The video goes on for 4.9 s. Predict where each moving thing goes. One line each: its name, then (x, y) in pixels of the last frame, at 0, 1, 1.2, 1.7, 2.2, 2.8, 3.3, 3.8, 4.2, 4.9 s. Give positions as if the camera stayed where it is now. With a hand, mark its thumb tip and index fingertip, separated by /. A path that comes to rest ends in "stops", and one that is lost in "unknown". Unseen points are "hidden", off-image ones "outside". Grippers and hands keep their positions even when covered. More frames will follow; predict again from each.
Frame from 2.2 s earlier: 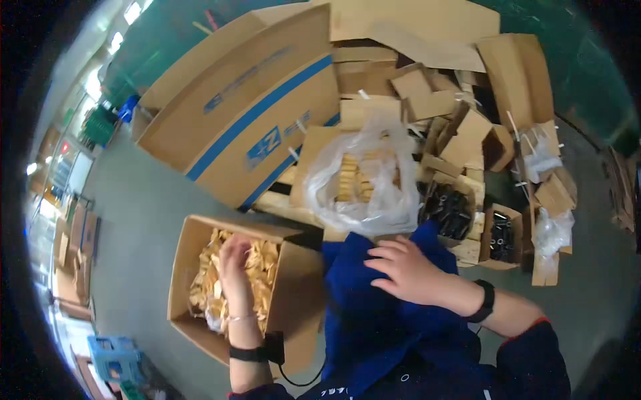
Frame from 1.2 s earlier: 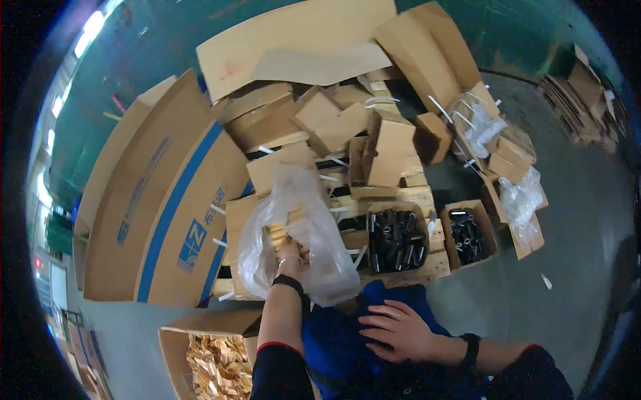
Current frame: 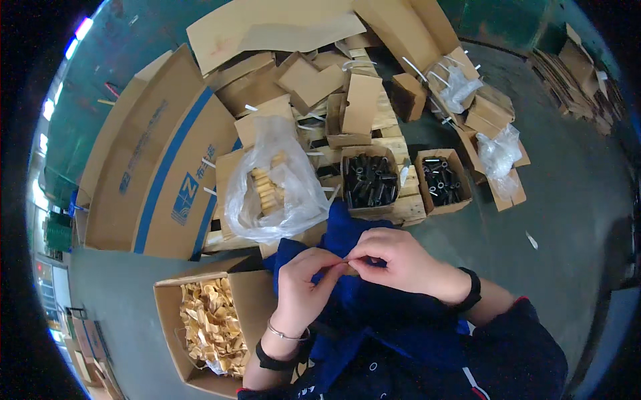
black metal sleeve: (347, 268) (379, 237) (363, 262) (353, 270) (370, 255) (382, 176) hidden hidden hidden hidden
brown paper wrapper: (348, 268) (376, 242) (364, 267) (354, 282) (357, 277) hidden hidden hidden hidden hidden
black metal sleeve: hidden hidden hidden hidden hidden hidden hidden hidden (313, 242) (352, 283)
brown paper wrapper: hidden hidden hidden hidden hidden hidden hidden hidden (314, 240) (352, 282)
left hand: (343, 267)/(338, 264) (324, 255)/(327, 251) (337, 242)/(366, 249) (327, 256)/(365, 265) (352, 271)/(360, 288) (198, 337)/(181, 331) (266, 208)/(264, 202) (269, 192)/(265, 187) (317, 253)/(308, 221) (341, 280)/(344, 278)
right hand: (356, 269)/(357, 259) (404, 219)/(390, 220) (387, 237)/(374, 244) (368, 260)/(364, 268) (377, 256)/(387, 245) (386, 169)/(394, 169) (359, 177)/(363, 167) (405, 214)/(406, 208) (330, 241)/(323, 229) (356, 277)/(357, 272)

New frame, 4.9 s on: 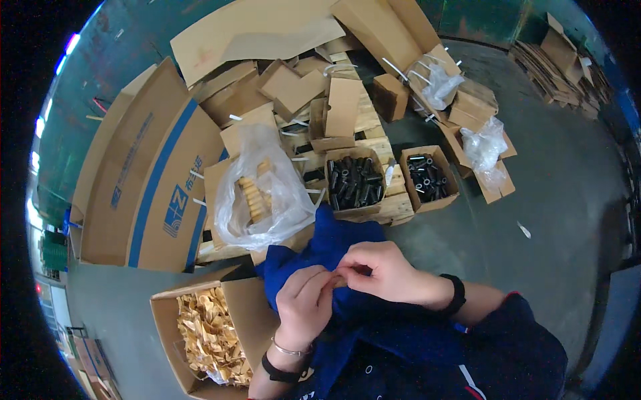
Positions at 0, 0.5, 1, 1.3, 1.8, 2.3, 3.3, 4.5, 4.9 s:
black metal sleeve: (339, 281) (342, 268) (342, 270) (343, 271) (407, 162) (346, 222) (366, 168) hidden hidden
brown paper wrapper: (339, 280) (358, 245) (341, 241) (322, 267) (393, 190) (341, 252) hidden hidden hidden
black metal sleeve: hidden hidden hidden hidden hidden hidden hidden (312, 271) (339, 287)
brown paper wrapper: hidden hidden hidden hidden hidden hidden hidden (312, 271) (339, 287)
left hand: (328, 279)/(331, 276) (307, 282)/(304, 287) (294, 261)/(301, 259) (291, 262)/(300, 258) (196, 313)/(203, 311) (318, 269)/(301, 241) (232, 245)/(224, 235) (298, 264)/(328, 276) (335, 281)/(324, 258)
right hand: (343, 275)/(343, 269) (387, 210)/(383, 216) (341, 287)/(329, 273) (341, 284)/(331, 261) (422, 160)/(403, 152) (353, 216)/(337, 214) (363, 157)/(371, 159) (324, 256)/(317, 248) (340, 272)/(342, 268)

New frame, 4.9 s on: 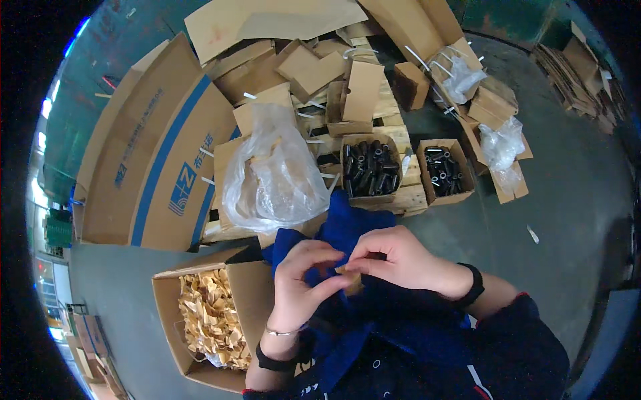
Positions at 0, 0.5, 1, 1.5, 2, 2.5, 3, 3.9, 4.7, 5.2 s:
black metal sleeve: (352, 283) (348, 269) (350, 295) (358, 272) (367, 270) (352, 276) (358, 282) (369, 292) (338, 275) (353, 265)
brown paper wrapper: (352, 283) (348, 269) (351, 296) (354, 270) (364, 268) (351, 272) (362, 279) (367, 276) (330, 274) (343, 264)
left hand: (347, 276)/(337, 251) (319, 280)/(311, 287) (334, 289)/(323, 289) (343, 275)/(346, 271) (358, 277)/(355, 275) (340, 275)/(341, 279) (347, 276)/(342, 288) (353, 254)/(369, 267) (302, 262)/(312, 259) (342, 267)/(327, 265)
right hand: (354, 266)/(355, 263) (395, 213)/(390, 222) (354, 296)/(347, 287) (358, 288)/(368, 269) (368, 276)/(367, 262) (357, 271)/(362, 268) (363, 254)/(365, 262) (378, 239)/(375, 248) (366, 267)/(365, 269) (362, 274)/(368, 266)

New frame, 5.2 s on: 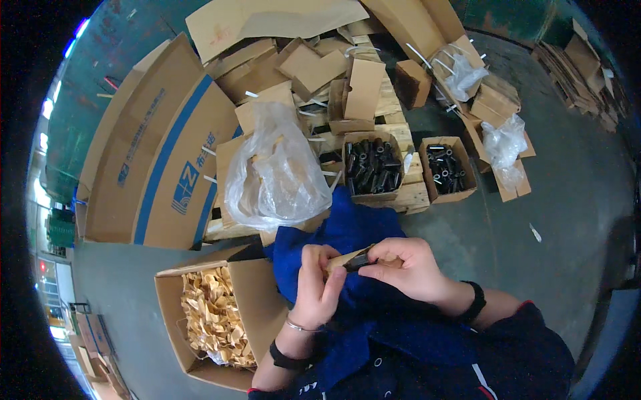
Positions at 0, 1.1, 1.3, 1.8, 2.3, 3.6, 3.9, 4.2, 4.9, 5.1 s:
black metal sleeve: (355, 261) (359, 275) (408, 204) (380, 148) hidden hidden hidden hidden hidden hidden
brown paper wrapper: (345, 260) (347, 279) (293, 268) hidden hidden hidden hidden hidden hidden hidden
left hand: (344, 264)/(328, 261) (323, 264)/(348, 267) (271, 261)/(299, 260) (206, 301)/(217, 308) (198, 346)/(186, 349) (279, 194)/(276, 194) (273, 196)/(269, 197) (282, 194)/(278, 195) (272, 197)/(266, 198) (266, 200)/(259, 199)
right hand: (363, 270)/(369, 263) (381, 275)/(386, 261) (424, 200)/(427, 191) (378, 142)/(382, 147) (176, 294)/(193, 299) (357, 269)/(351, 225) stops

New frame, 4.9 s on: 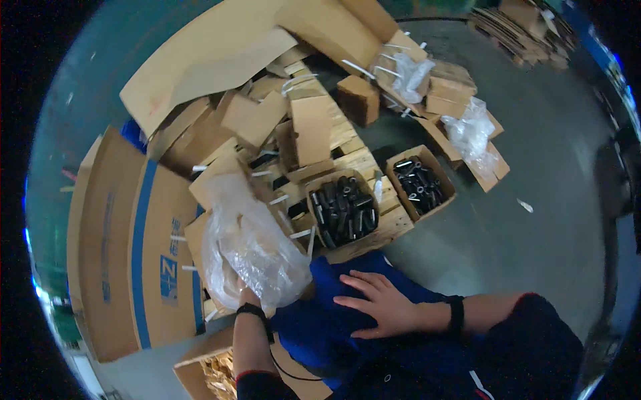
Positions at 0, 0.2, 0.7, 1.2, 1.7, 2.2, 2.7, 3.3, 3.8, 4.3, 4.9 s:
metal sleeve wrapped in brown paper: hidden hidden (309, 349) (342, 358) (343, 363) (350, 343) (350, 339) (338, 349) (347, 366) (346, 344) (347, 337)
left hand: (257, 266)/(251, 268) (252, 271)/(244, 272) (300, 360)/(316, 342) (325, 361)/(350, 370) (326, 366)/(351, 374) (351, 346)/(343, 337) (341, 344)/(343, 347) (321, 358)/(315, 362) (319, 371)/(315, 367) (336, 358)/(336, 350) (332, 353)/(326, 354)
right hand: (355, 333)/(338, 299) (357, 331)/(340, 298) (332, 349)/(311, 326) (349, 337)/(348, 334) (350, 350)/(349, 346) (354, 342)/(355, 336) (351, 325)/(351, 327) (357, 294)/(362, 297) (356, 380)/(339, 355) (353, 354)/(353, 335) (353, 349)/(354, 330)

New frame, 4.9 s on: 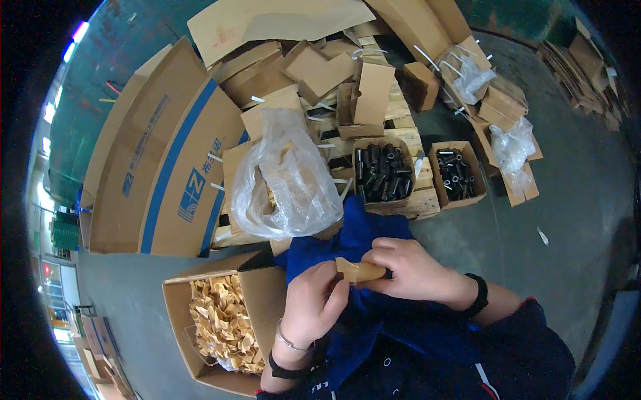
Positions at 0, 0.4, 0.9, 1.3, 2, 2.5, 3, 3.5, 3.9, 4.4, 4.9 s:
metal sleeve wrapped in brown paper: (363, 271) (361, 272) (367, 273) (361, 276) (365, 262) (369, 252) (369, 281) (374, 262) (373, 265) (375, 270) (376, 256)
left hand: (345, 282)/(338, 283) (345, 277)/(332, 280) (352, 276)/(347, 274) (359, 285)/(354, 276) (347, 272)/(349, 265) (357, 262)/(357, 260) (350, 276)/(338, 276) (360, 274)/(356, 269) (350, 270)/(357, 277) (362, 276)/(365, 278) (350, 263)/(370, 253)
right hand: (364, 286)/(371, 267) (364, 287)/(370, 268) (365, 286)/(372, 263) (368, 279)/(370, 272) (365, 278)/(368, 266) (375, 256)/(376, 244) (398, 227)/(383, 223) (375, 273)/(383, 256) (370, 289)/(376, 265) (375, 266)/(382, 262) (394, 246)/(392, 244)

